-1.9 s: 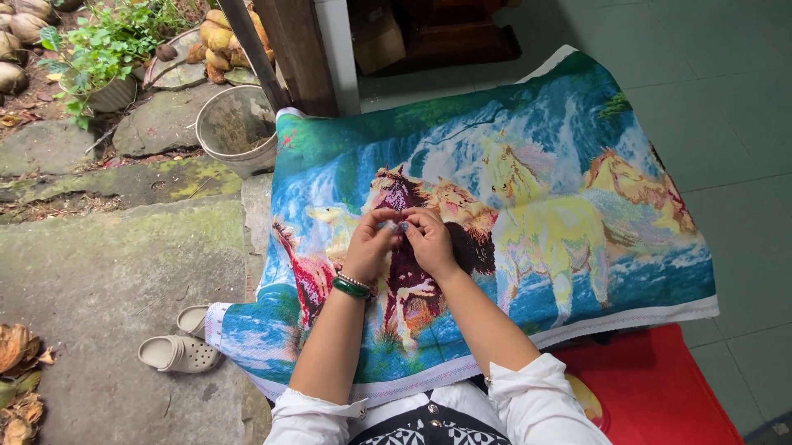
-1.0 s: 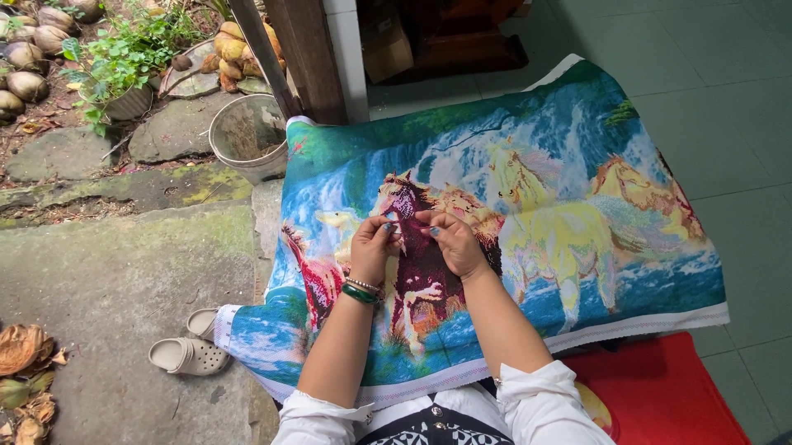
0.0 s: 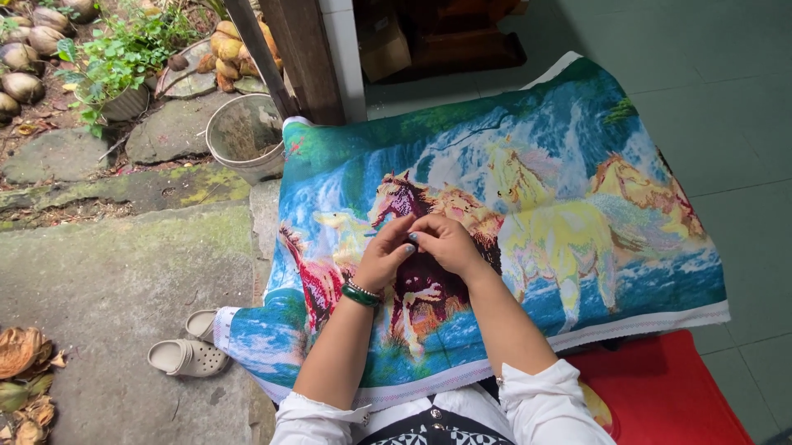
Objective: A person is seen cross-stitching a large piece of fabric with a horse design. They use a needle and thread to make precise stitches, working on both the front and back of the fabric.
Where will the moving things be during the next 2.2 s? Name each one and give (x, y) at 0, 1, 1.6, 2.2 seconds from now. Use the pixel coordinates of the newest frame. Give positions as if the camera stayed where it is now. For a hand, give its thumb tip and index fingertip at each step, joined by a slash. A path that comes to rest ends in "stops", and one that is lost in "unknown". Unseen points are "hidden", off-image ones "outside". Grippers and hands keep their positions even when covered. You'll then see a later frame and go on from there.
dark embroidery thread: (410, 235) (402, 237) (404, 238) (391, 229)
left hand: (410, 243)/(410, 217) (400, 229)/(407, 237) (394, 226)/(402, 236) (342, 215)/(350, 223)
right hand: (414, 234)/(411, 228) (404, 239)/(405, 239) (410, 232)/(409, 233) (461, 233)/(463, 229)

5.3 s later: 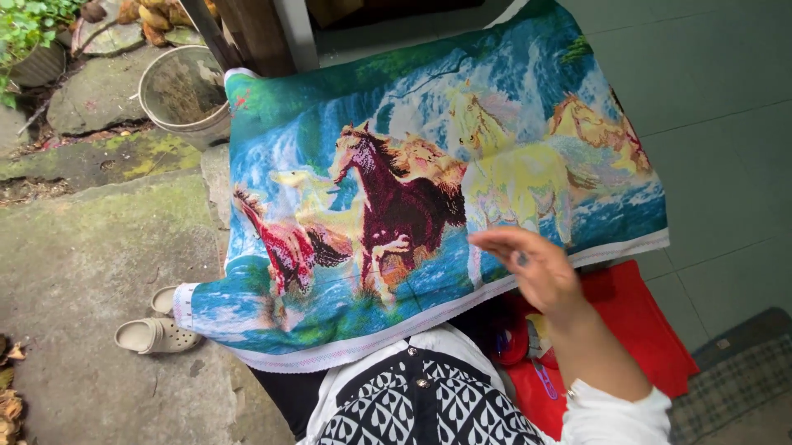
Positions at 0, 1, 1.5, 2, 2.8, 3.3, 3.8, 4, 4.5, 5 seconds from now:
dark embroidery thread: hidden (457, 241) (453, 237) (466, 226) (469, 228) (473, 228) (473, 227) (473, 227) (499, 221) (440, 227)
right hand: (521, 258)/(486, 237) (499, 211)/(491, 188) (486, 200)/(485, 194) (446, 202)/(449, 203) (397, 212)/(397, 214) (403, 214)/(397, 211) (415, 208)/(408, 208) (411, 215)/(405, 215) (440, 228)/(431, 222) (456, 240)/(460, 242)

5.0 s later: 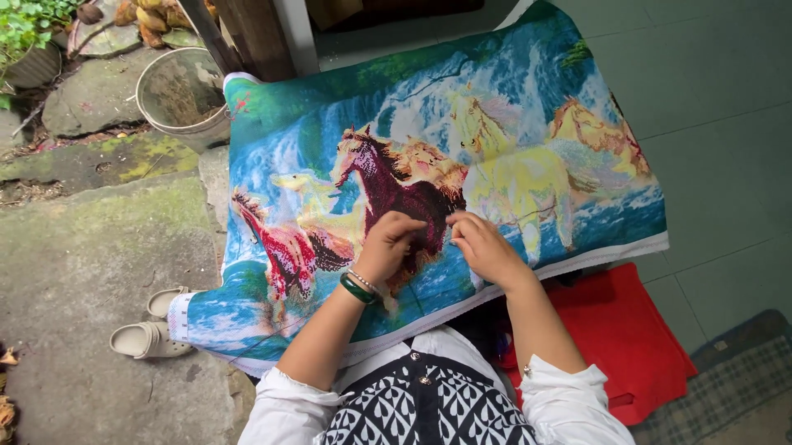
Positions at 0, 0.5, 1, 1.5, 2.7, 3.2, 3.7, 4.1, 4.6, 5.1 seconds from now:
dark embroidery thread: (438, 226) (438, 236) (382, 232) (373, 240) (379, 246) (371, 242) (362, 244) (357, 249) (358, 263) (362, 273)
small sewing needle: hidden hidden hidden hidden hidden hidden hidden (356, 244) (359, 258) (363, 269)
left hand: (409, 229)/(422, 222) (419, 239)/(435, 236) (372, 236)/(385, 227) (363, 239)/(370, 234) (367, 247)/(379, 238) (365, 248)/(375, 241) (348, 245)/(363, 242) (351, 252)/(351, 244) (359, 261)/(360, 258) (360, 272)/(365, 271)
right hand: (454, 239)/(458, 241) (442, 234)/(439, 234) (378, 246)/(375, 239) (376, 242)/(371, 248) (383, 247)/(382, 242) (367, 247)/(369, 225) (359, 247)/(364, 231) (362, 243)/(362, 237) (361, 259)/(359, 249) (368, 270)/(365, 262)

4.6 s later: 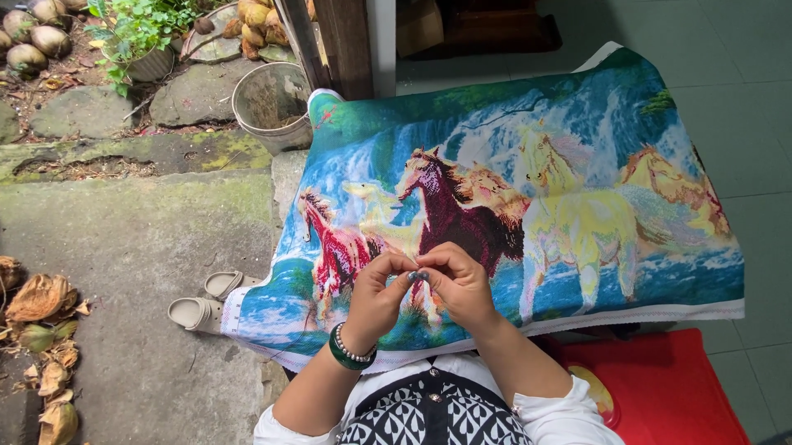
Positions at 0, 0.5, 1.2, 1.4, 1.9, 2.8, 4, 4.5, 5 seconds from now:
dark embroidery thread: (415, 273) (418, 282) (430, 286) (436, 283) stops
small sewing needle: (416, 268) (420, 279) (431, 281) (441, 277) (438, 284) stops
left hand: (416, 271)/(417, 269) (417, 281)/(421, 281) (424, 286)/(428, 282) (424, 290)/(429, 285) (425, 292)/(431, 288) (425, 292)/(440, 296) (427, 295)/(442, 295) (428, 295)/(440, 293) (431, 290)/(435, 292)
right hand: (418, 270)/(418, 260) (424, 280)/(422, 273) (432, 280)/(434, 277) (446, 276)/(448, 275) (449, 285)/(447, 283) (454, 291)/(451, 289) (454, 294)/(451, 292) (451, 294)/(449, 289) (448, 291)/(446, 285)

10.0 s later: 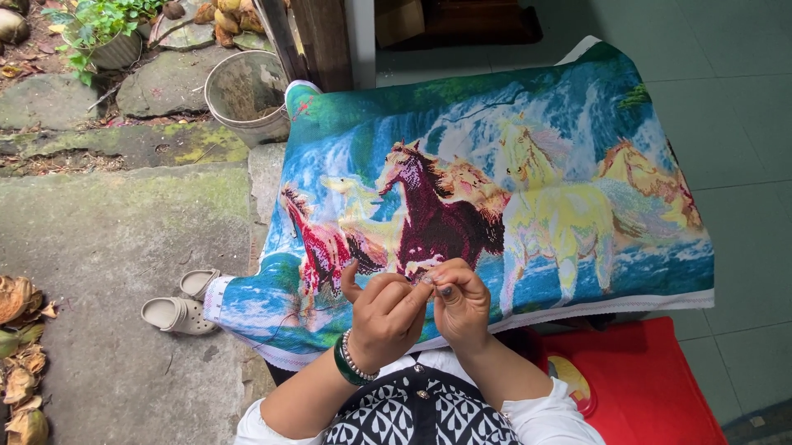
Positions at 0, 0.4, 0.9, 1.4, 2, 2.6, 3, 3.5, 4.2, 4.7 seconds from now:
dark embroidery thread: (429, 283) (430, 283) (431, 283) (431, 285) (427, 284) (425, 274) (426, 273) (426, 273) (424, 272) (418, 270)
small sewing needle: (433, 284) (433, 284) (435, 285) (435, 286) (431, 286) (428, 275) (430, 275) (430, 274) (426, 272) (420, 271)
left hand: (421, 291)/(430, 289) (421, 293)/(429, 291) (423, 293)/(433, 290) (422, 295)/(434, 292) (422, 289)/(427, 289) (418, 282)/(423, 280) (420, 282)/(425, 279) (420, 283)/(425, 279) (417, 279)/(423, 279) (414, 279)/(417, 277)
right hand: (443, 284)/(441, 285) (443, 286)/(441, 287) (446, 288)/(443, 288) (446, 290)/(443, 289) (438, 287)/(433, 285) (438, 279)/(431, 277) (437, 276)/(433, 277) (437, 279)/(434, 279) (437, 280)/(431, 278) (428, 277)/(424, 270)

